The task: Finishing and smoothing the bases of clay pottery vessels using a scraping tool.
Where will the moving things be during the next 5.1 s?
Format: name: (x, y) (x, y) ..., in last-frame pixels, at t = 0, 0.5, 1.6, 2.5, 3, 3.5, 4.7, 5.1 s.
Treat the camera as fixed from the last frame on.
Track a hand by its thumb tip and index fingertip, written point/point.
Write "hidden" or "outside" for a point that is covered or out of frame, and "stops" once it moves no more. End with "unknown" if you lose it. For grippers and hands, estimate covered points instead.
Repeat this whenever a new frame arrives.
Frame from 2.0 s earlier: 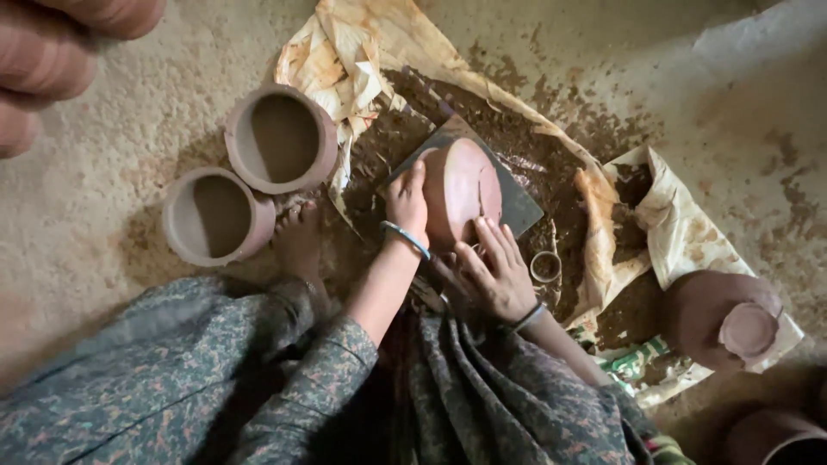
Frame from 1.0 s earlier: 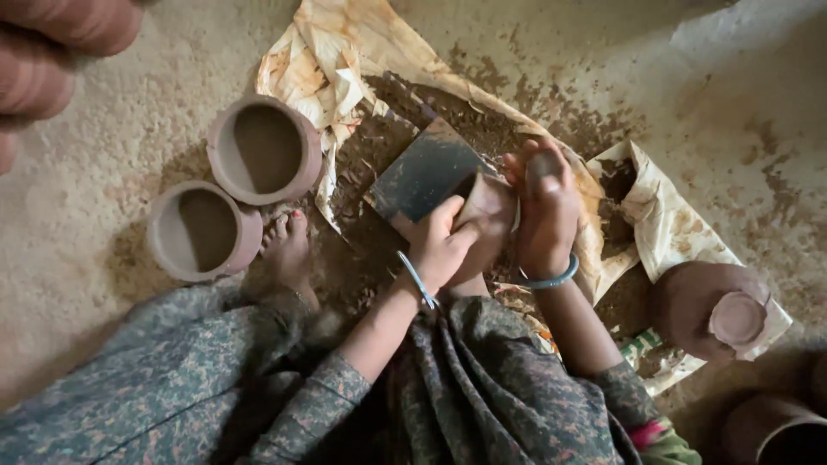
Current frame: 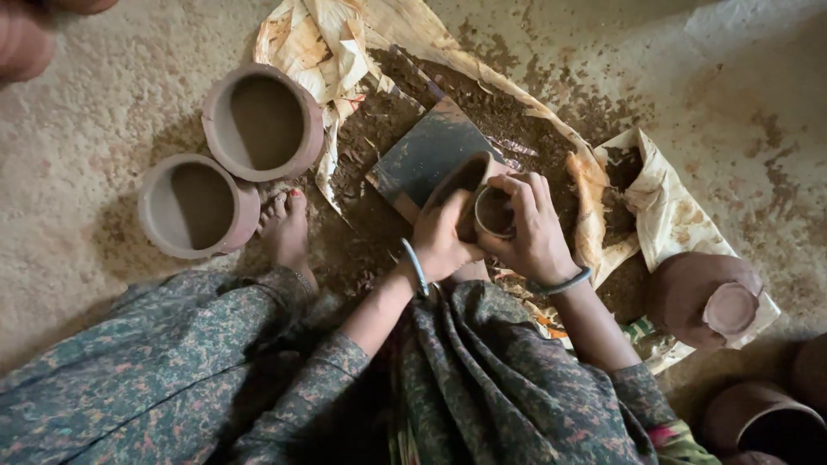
clay pot with a rough base: (468, 191) (492, 203) (472, 211) (470, 211) (465, 204) (488, 181) (492, 239) (497, 213)
metal ring scraper: (496, 211) hidden (504, 210) (515, 219) (525, 243) (491, 216) hidden (504, 257)
left hand: (495, 249)/(480, 204) (498, 251)/(471, 191) (461, 181)/(461, 199) (450, 176)/(454, 193) (435, 163)/(447, 170) (458, 178)/(473, 180) (474, 226)/(471, 246) (466, 211)/(474, 230)
right hand: (481, 228)/(496, 180) (542, 261)/(556, 232) (488, 219)/(502, 177) (493, 227)/(517, 188) (504, 250)/(528, 221) (474, 223)/(496, 183) (527, 187)/(513, 179) (479, 261)/(511, 220)

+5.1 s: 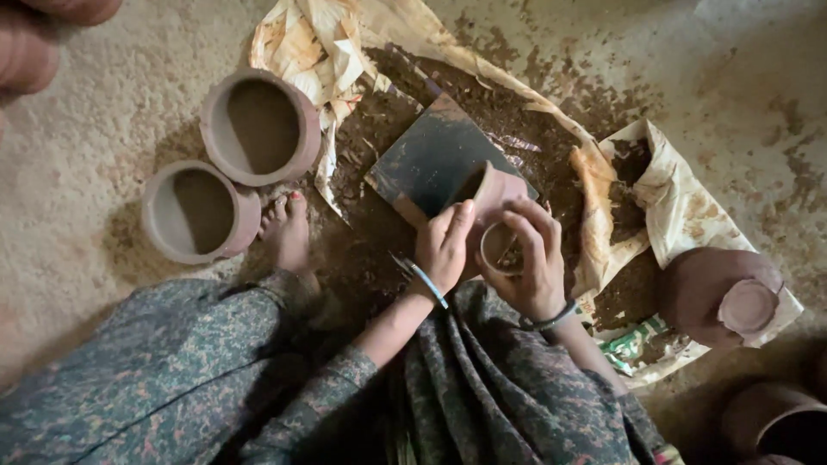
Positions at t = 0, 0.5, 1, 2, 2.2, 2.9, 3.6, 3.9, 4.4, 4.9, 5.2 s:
clay pot with a rough base: (498, 204) (474, 193) (488, 195) (507, 235) (488, 206) (478, 227) (470, 204) (472, 220) (445, 192) (465, 217) (438, 201)
metal ring scraper: (504, 249) (492, 195) (491, 245) (485, 270) (483, 277) (518, 170) (489, 268) (512, 180) (476, 278) (505, 150) (468, 287)
left hand: (466, 203)/(475, 222) (461, 192)/(472, 199) (467, 184)/(475, 192) (509, 228)/(506, 225) (464, 186)/(480, 180) (467, 209)/(460, 232) (435, 181)/(452, 172) (457, 210)/(463, 223) (401, 173)/(417, 157) (447, 213)/(445, 231) (395, 175)/(410, 163)
right hand: (479, 254)/(510, 211) (476, 213)/(494, 168) (469, 251)/(494, 210) (561, 173)/(550, 163) (483, 257)/(505, 217) (498, 182)/(513, 143) (466, 265)/(488, 219) (491, 197)/(511, 142) (460, 280)/(471, 234) (489, 170)/(502, 119) (459, 294)/(468, 242)

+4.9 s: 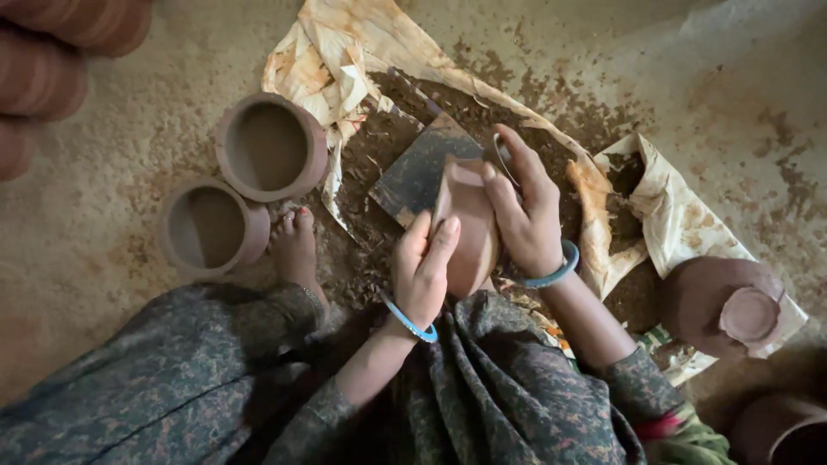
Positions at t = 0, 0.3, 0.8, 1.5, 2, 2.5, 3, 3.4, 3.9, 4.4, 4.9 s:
clay pot with a rough base: (469, 226) (442, 211) (456, 218) (480, 215) (516, 244) (486, 216) (467, 224) (459, 208) (491, 246) (458, 213) (492, 235)
metal ring scraper: (504, 160) (474, 293) (500, 202) (477, 290) (480, 290) (482, 291) (512, 179) (498, 210) (481, 248) (464, 287) (478, 285)
left hand: (452, 222)/(450, 240) (401, 187)/(414, 176) (415, 214)/(427, 222) (425, 199)/(459, 186) (488, 262)/(474, 272) (465, 212)/(474, 218) (466, 221)/(458, 252) (432, 191)/(454, 200) (469, 230)/(452, 262) (434, 195)/(455, 211) (480, 228)/(471, 246)
right hand: (489, 179)/(500, 131) (465, 300)/(471, 248) (478, 220)/(500, 157) (466, 288)/(478, 249) (531, 174)/(517, 174) (484, 283)/(491, 247) (496, 192)/(506, 152) (459, 289)/(454, 256) (524, 192)/(508, 185) (461, 285)/(459, 253) (532, 175)/(512, 183)

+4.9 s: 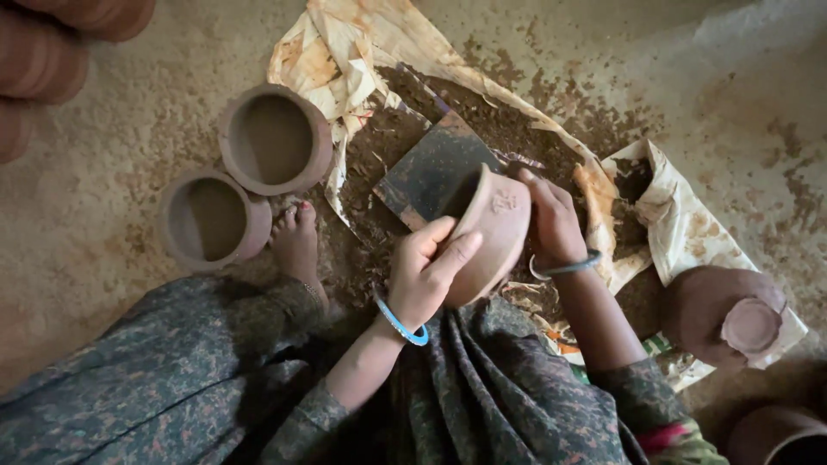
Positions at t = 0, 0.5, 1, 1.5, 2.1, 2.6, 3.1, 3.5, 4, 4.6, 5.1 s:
clay pot with a rough base: (488, 236) (471, 214) (481, 241) (475, 222) (451, 215) (450, 216) (448, 210) (449, 208) (457, 207) stops
metal ring scraper: (473, 287) (488, 285) hidden hidden (476, 186) (501, 225) (501, 191) (499, 227) (513, 185) (497, 248) (512, 204)
left hand: (475, 230)/(466, 248) (454, 202)/(455, 220) (449, 225)/(461, 237) (400, 189)/(434, 180) (400, 178)/(415, 182) (400, 173)/(414, 182) (395, 176)/(411, 177) (394, 176)/(408, 180) (403, 175)/(417, 180) (406, 167)/(419, 178) (404, 167)/(417, 173)
right hand: (528, 175)/(508, 184) (478, 285)/(494, 250) (530, 181)/(513, 171) (575, 227)/(579, 190) (469, 216)/(469, 161) (488, 241)/(504, 199) (487, 203)/(507, 151) (484, 245)/(500, 197) (499, 203)/(516, 153) (485, 265)/(499, 219) (496, 224)/(512, 178)

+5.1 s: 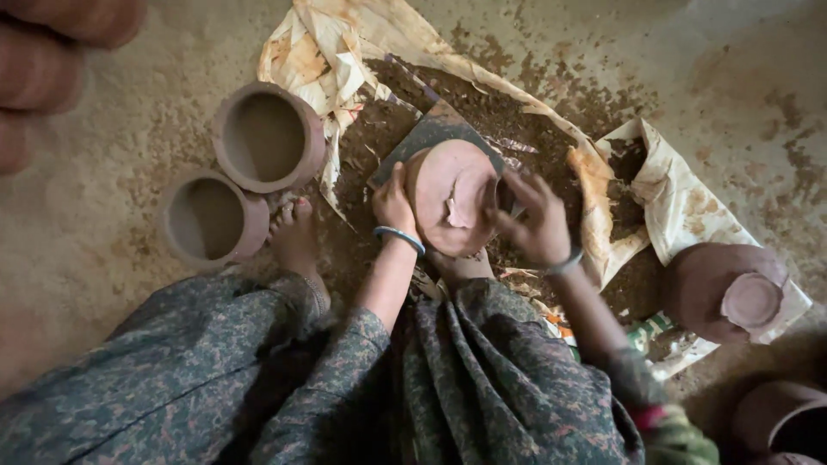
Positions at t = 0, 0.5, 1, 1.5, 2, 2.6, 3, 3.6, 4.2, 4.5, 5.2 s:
clay pot with a rough base: (452, 198) (473, 183) (550, 155) (581, 132) (497, 245) (430, 274) (425, 278) (505, 163) (492, 333) (501, 362) (526, 375)
metal ring scraper: (504, 196) (512, 224) (619, 170) (690, 127) (808, 396) (521, 381) (471, 362) outside (626, 445) outside (557, 441)
left hand: (396, 164)/(409, 169) (430, 149)/(437, 162) (562, 108)/(549, 118) (562, 173)/(570, 127) (355, 192)/(419, 165) (308, 206)/(378, 187) (309, 203)/(374, 183) (332, 170)/(380, 121) (404, 259)/(448, 259) (403, 270)/(452, 270) (413, 307)/(472, 299)
right hand: (489, 217)/(503, 170) (497, 231)/(511, 201) (645, 162)/(619, 147) (738, 138)/(694, 81) (734, 417)/outside (470, 386)/(510, 303) (439, 395)/(412, 323) outside (581, 445)/(640, 386) (473, 459)/outside (494, 424)/(582, 394)

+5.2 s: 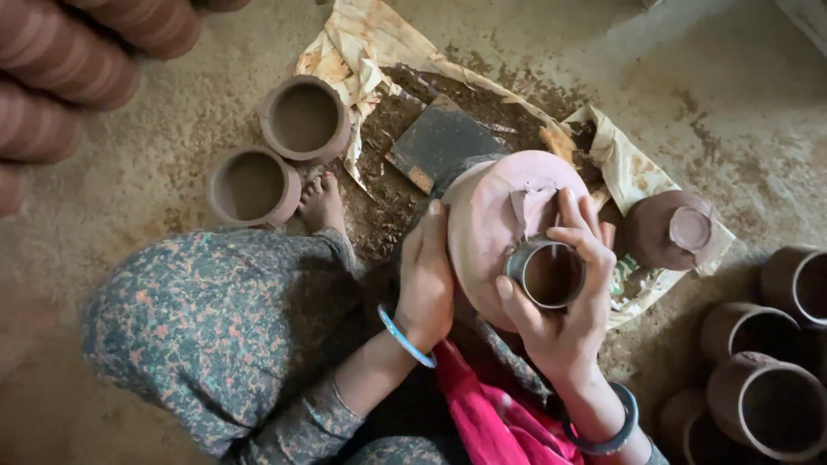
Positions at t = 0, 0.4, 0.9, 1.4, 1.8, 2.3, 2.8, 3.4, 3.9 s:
metal ring scraper: (547, 273) (555, 294) (554, 297) (550, 294) (548, 294) (546, 293) (540, 281) (537, 279) (556, 293)
left hand: (432, 206)/(474, 202) (434, 199)/(471, 195) (430, 200)/(468, 191) (479, 241)/(443, 180) (505, 267)/(429, 171) (466, 231)/(443, 171) (475, 234)/(450, 177) (476, 235)/(448, 173) (472, 261)/(450, 177)
right hand: (500, 277)/(559, 230) (518, 292)/(561, 253) (513, 299)/(566, 251) (509, 291)/(567, 253) (505, 287)/(565, 254) (504, 286)/(562, 251) (499, 280)/(552, 240) (499, 276)/(544, 234) (517, 290)/(572, 252)

